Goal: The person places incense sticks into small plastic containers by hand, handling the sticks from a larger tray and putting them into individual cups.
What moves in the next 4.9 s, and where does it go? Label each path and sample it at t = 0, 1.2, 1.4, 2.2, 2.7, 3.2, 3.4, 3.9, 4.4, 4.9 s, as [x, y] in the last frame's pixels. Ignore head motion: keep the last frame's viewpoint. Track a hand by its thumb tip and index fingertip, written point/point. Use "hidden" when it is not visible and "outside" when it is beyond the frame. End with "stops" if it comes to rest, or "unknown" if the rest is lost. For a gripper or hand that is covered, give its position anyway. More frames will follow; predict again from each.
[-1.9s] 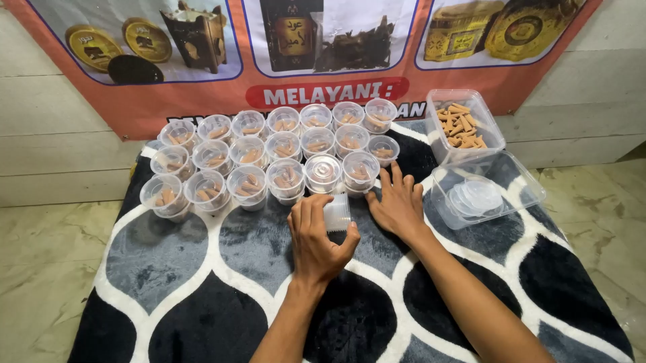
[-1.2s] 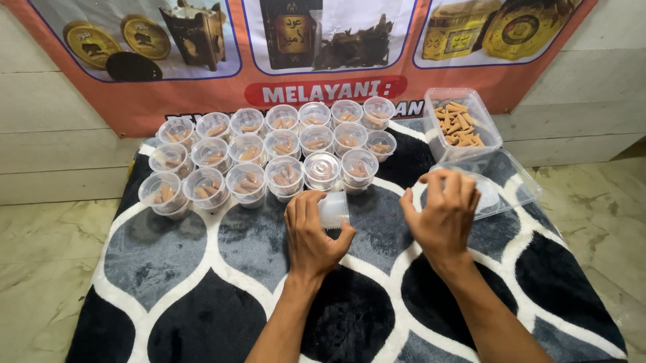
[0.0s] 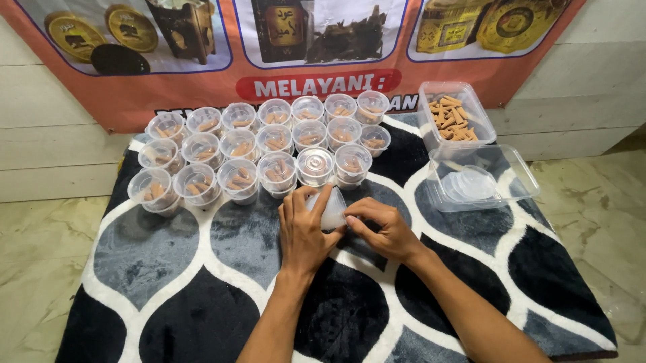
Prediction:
stack of clear plastic cups: [330, 209] [326, 212] [324, 209] [309, 210] stops
small clear plastic cup: hidden [364, 202] [363, 200] [374, 241] [375, 249] [374, 243] [373, 239] [369, 245] [373, 242] [372, 241]
brown incense cone: hidden hidden hidden hidden hidden [466, 116] [426, 133] [397, 192] [368, 251] [368, 250]
left hand: [343, 225]/[329, 187] [330, 232]/[327, 189] [335, 233]/[320, 181] [382, 262]/[369, 201] [381, 272]/[378, 228] [381, 267]/[374, 218] [380, 263]/[369, 211] stops
right hand: [349, 218]/[338, 216] [386, 201]/[379, 210] [387, 202]/[379, 209] [425, 182]/[425, 181] [462, 128]/[462, 146] [468, 124]/[471, 116] [424, 138]/[431, 128] [363, 249]/[358, 240] [447, 138]/[445, 136] [454, 126]/[454, 120]

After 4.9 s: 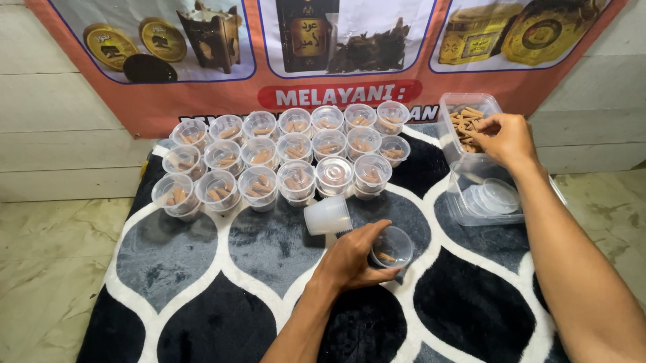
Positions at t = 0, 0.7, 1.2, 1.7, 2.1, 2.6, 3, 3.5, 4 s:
brown incense cone: [471, 128] [388, 246] [390, 251] [393, 248] [389, 249] hidden hidden hidden hidden
brown incense cone: hidden hidden hidden [477, 143] [496, 135] [389, 236] [386, 241] [389, 250] [387, 251]
right hand: [475, 135]/[475, 130] [392, 251]/[387, 244] [473, 136]/[474, 139] [475, 147]/[477, 145] [493, 136]/[504, 127] [392, 240]/[405, 214] [386, 245]/[392, 230] [466, 211]/[494, 207] [484, 139]/[482, 139]

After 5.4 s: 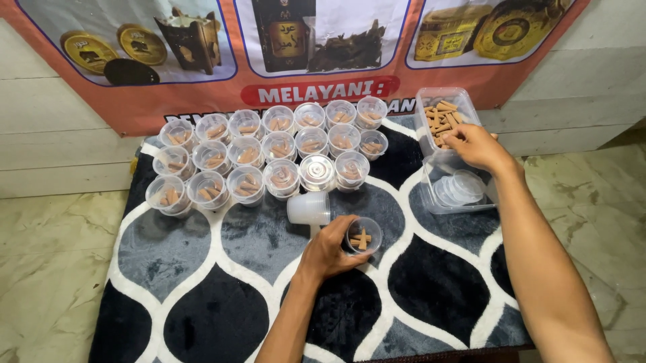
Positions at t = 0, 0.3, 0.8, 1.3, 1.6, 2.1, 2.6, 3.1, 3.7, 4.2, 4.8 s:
brown incense cone: [443, 138] [409, 176] [362, 243] [363, 245] [363, 245] [363, 244] [364, 244] [363, 245] hidden hidden hidden
brown incense cone: hidden hidden hidden hidden hidden hidden hidden [438, 136] [358, 236] stops
right hand: [444, 138]/[446, 145] [412, 177]/[412, 173] [372, 219]/[371, 210] [435, 141]/[429, 136] [439, 141]/[430, 132] [434, 139]/[434, 138] [435, 139]/[431, 138] [437, 133]/[437, 136] [363, 236]/[357, 229] [373, 238]/[368, 228] [464, 190]/[466, 188]

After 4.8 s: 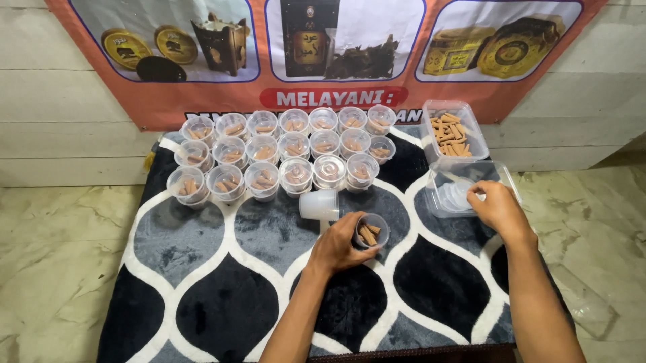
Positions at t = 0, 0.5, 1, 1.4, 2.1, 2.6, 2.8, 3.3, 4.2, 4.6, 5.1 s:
round clear plastic lid: hidden [463, 190] [465, 174] [373, 221] [366, 229] [367, 230] [368, 230] [362, 229] [366, 230] [364, 233] [365, 239]
left hand: [380, 249]/[368, 218] [379, 249]/[366, 218] [379, 248]/[365, 217] [380, 248]/[360, 212] [378, 247]/[361, 214] [377, 247]/[368, 208] [380, 252]/[369, 211] [374, 252]/[358, 208] [355, 222]/[360, 208] [365, 231]/[359, 222] [360, 222]/[362, 221]
right hand: [466, 195]/[467, 194] [457, 206]/[472, 180] [475, 175]/[484, 158] [383, 211]/[382, 201] [379, 220]/[379, 219] [379, 220]/[380, 222] [379, 220]/[380, 226] [370, 226]/[368, 213] [362, 232]/[361, 217] [359, 239]/[355, 219] [358, 248]/[358, 237]

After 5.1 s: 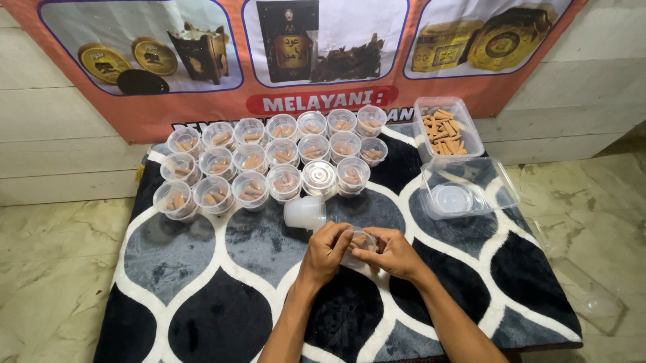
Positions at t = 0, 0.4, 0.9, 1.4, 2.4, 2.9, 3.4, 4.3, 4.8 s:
small clear plastic cup: [358, 248] [353, 246] [350, 250] [349, 254] [353, 253] [350, 258] [350, 246] [389, 205] [383, 146]
round clear plastic lid: [358, 245] [353, 244] [350, 248] [349, 251] [353, 250] [350, 255] [350, 244] [389, 202] [383, 143]
left hand: [352, 229]/[354, 227] [339, 225]/[351, 230] [348, 230]/[351, 239] [356, 239]/[350, 244] [353, 238]/[350, 245] [360, 247]/[340, 250] [344, 225]/[353, 232] [358, 235]/[356, 241] [358, 237]/[355, 245]
right hand: [351, 255]/[352, 243] [342, 260]/[349, 252] [338, 270]/[347, 256] [337, 273]/[361, 265] [337, 273]/[363, 263] [334, 278]/[362, 268] [344, 261]/[361, 257] [375, 218]/[408, 195] [369, 161]/[399, 140]

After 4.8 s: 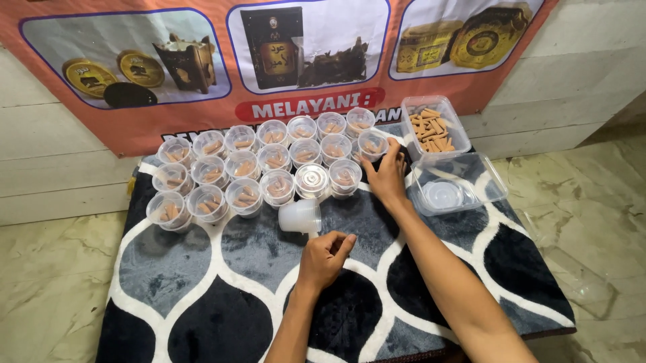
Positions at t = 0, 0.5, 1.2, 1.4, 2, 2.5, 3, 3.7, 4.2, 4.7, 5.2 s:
stack of clear plastic cups: [300, 217] [300, 217] [307, 223] [308, 224] [299, 228] [295, 224] [285, 221] stops
small clear plastic cup: hidden hidden hidden hidden [333, 214] [352, 206] [341, 218] [346, 246] stops
brown incense cone: hidden hidden hidden hidden hidden hidden hidden hidden [432, 134] [381, 167] hidden
left hand: [353, 236]/[350, 244] [340, 240]/[336, 233] [321, 223]/[297, 213] [325, 223]/[303, 211] [315, 230]/[294, 216] [307, 226]/[295, 213] [345, 246]/[336, 217] [363, 256]/[339, 232] [360, 260]/[346, 236] [361, 258]/[344, 235] [359, 254]/[345, 237]
right hand: [360, 161]/[388, 138] [380, 194]/[395, 173] [329, 232]/[317, 230] [330, 232]/[320, 231] [350, 227]/[341, 223] [358, 218]/[353, 219] [351, 231]/[349, 234] [428, 136]/[427, 138] [429, 147]/[431, 140] [379, 172]/[382, 159] [337, 252]/[340, 247]

